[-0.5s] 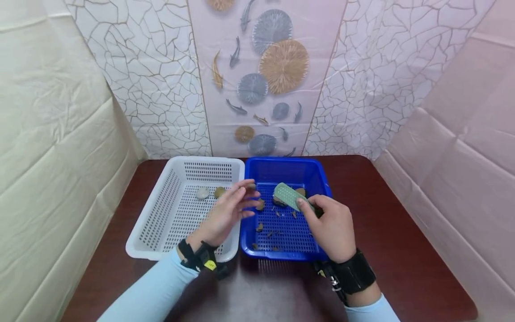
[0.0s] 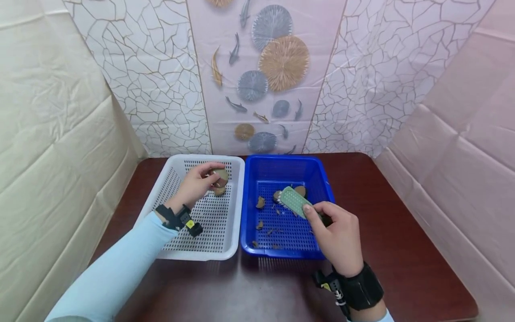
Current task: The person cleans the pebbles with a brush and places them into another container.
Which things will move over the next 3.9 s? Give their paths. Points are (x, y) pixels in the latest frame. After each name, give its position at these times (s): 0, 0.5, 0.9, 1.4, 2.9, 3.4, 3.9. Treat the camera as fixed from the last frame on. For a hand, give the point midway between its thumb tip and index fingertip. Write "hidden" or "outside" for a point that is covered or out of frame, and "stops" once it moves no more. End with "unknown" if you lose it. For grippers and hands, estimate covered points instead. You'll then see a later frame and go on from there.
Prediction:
green scrub brush: (300, 205) (301, 209) (303, 210) (310, 210) (323, 219) (317, 212) (306, 205)
smooth red-green pebble: (220, 177) (212, 202) (219, 209) hidden (217, 206) stops
mud-coated dark pebble: (277, 196) (277, 196) (277, 196) (277, 196) (294, 184) (270, 190) (264, 206)
left hand: (228, 172) (221, 195) (224, 204) (262, 173) (297, 189) (282, 192) (279, 206)
right hand: (311, 210) (314, 214) (316, 215) (322, 217) (333, 222) (327, 218) (315, 211)

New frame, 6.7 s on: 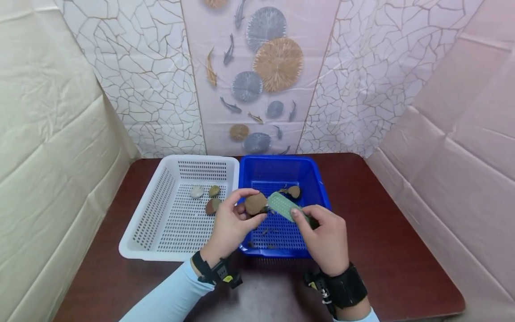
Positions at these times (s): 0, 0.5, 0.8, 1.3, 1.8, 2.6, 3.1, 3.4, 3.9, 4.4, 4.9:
green scrub brush: (287, 208) (284, 209) (291, 201) (285, 185) (283, 184) (279, 183) (276, 189) (289, 184) (277, 188) (278, 189) (281, 188)
mud-coated dark pebble: (256, 204) (256, 204) (256, 198) (253, 183) (255, 183) (255, 184) (259, 191) (258, 185) (254, 185) stops
left hand: (267, 204) (267, 202) (266, 198) (263, 184) (264, 181) (264, 184) (267, 186) (265, 185) (261, 181) (260, 187) (258, 183)
right hand: (301, 213) (300, 212) (302, 206) (296, 190) (295, 188) (293, 187) (290, 193) (297, 190) (290, 193) stops

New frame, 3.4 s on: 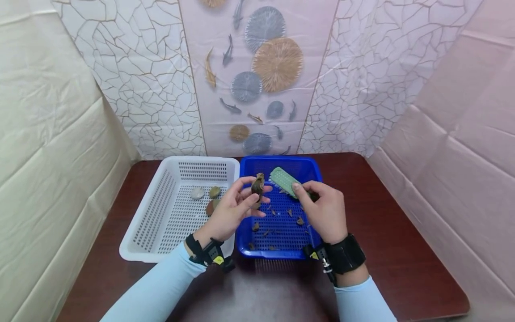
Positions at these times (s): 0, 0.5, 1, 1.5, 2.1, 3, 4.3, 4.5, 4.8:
green scrub brush: (289, 184) (277, 189) (278, 190) (281, 189) (282, 191) (274, 198) (276, 199) (272, 195) (284, 191)
mud-coated dark pebble: (257, 186) (253, 186) (254, 189) (251, 186) (251, 184) (243, 181) (246, 184) (250, 183) (249, 193)
left hand: (265, 186) (260, 182) (260, 188) (258, 184) (259, 187) (251, 177) (254, 179) (256, 180) (257, 190)
right hand: (298, 191) (290, 194) (290, 195) (293, 194) (293, 197) (285, 198) (286, 202) (286, 200) (293, 199)

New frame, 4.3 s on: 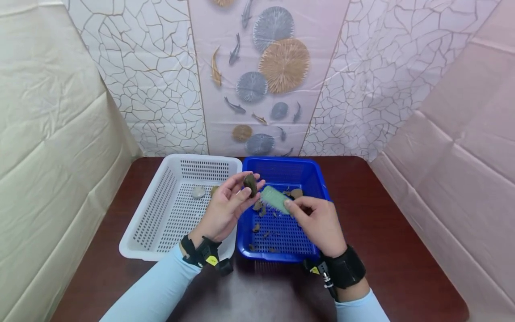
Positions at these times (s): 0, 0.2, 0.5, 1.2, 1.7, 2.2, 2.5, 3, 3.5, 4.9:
green scrub brush: (280, 201) (276, 197) (289, 193) (282, 198) (289, 194) (278, 203) (287, 194) (282, 200) (280, 201) (290, 197)
mud-coated dark pebble: (250, 185) (255, 184) (253, 194) (254, 201) (257, 205) (260, 209) (257, 208) (258, 208) (259, 208) (253, 204)
left hand: (258, 180) (260, 182) (261, 191) (264, 202) (264, 205) (270, 209) (267, 209) (268, 208) (269, 208) (262, 204)

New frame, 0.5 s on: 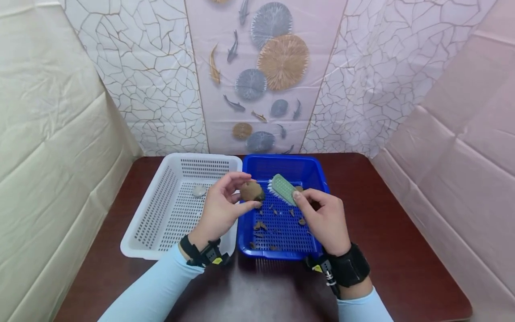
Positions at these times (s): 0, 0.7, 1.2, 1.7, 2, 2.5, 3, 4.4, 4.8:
green scrub brush: (288, 191) (281, 196) (288, 192) (278, 201) (287, 192) (281, 199) (280, 200) (289, 195) (286, 194)
mud-coated dark pebble: (252, 192) (254, 200) (256, 204) (259, 208) (256, 206) (258, 206) (258, 207) (253, 202) (252, 202)
left hand: (261, 190) (263, 200) (264, 204) (269, 207) (267, 207) (267, 206) (268, 206) (262, 202) (262, 202)

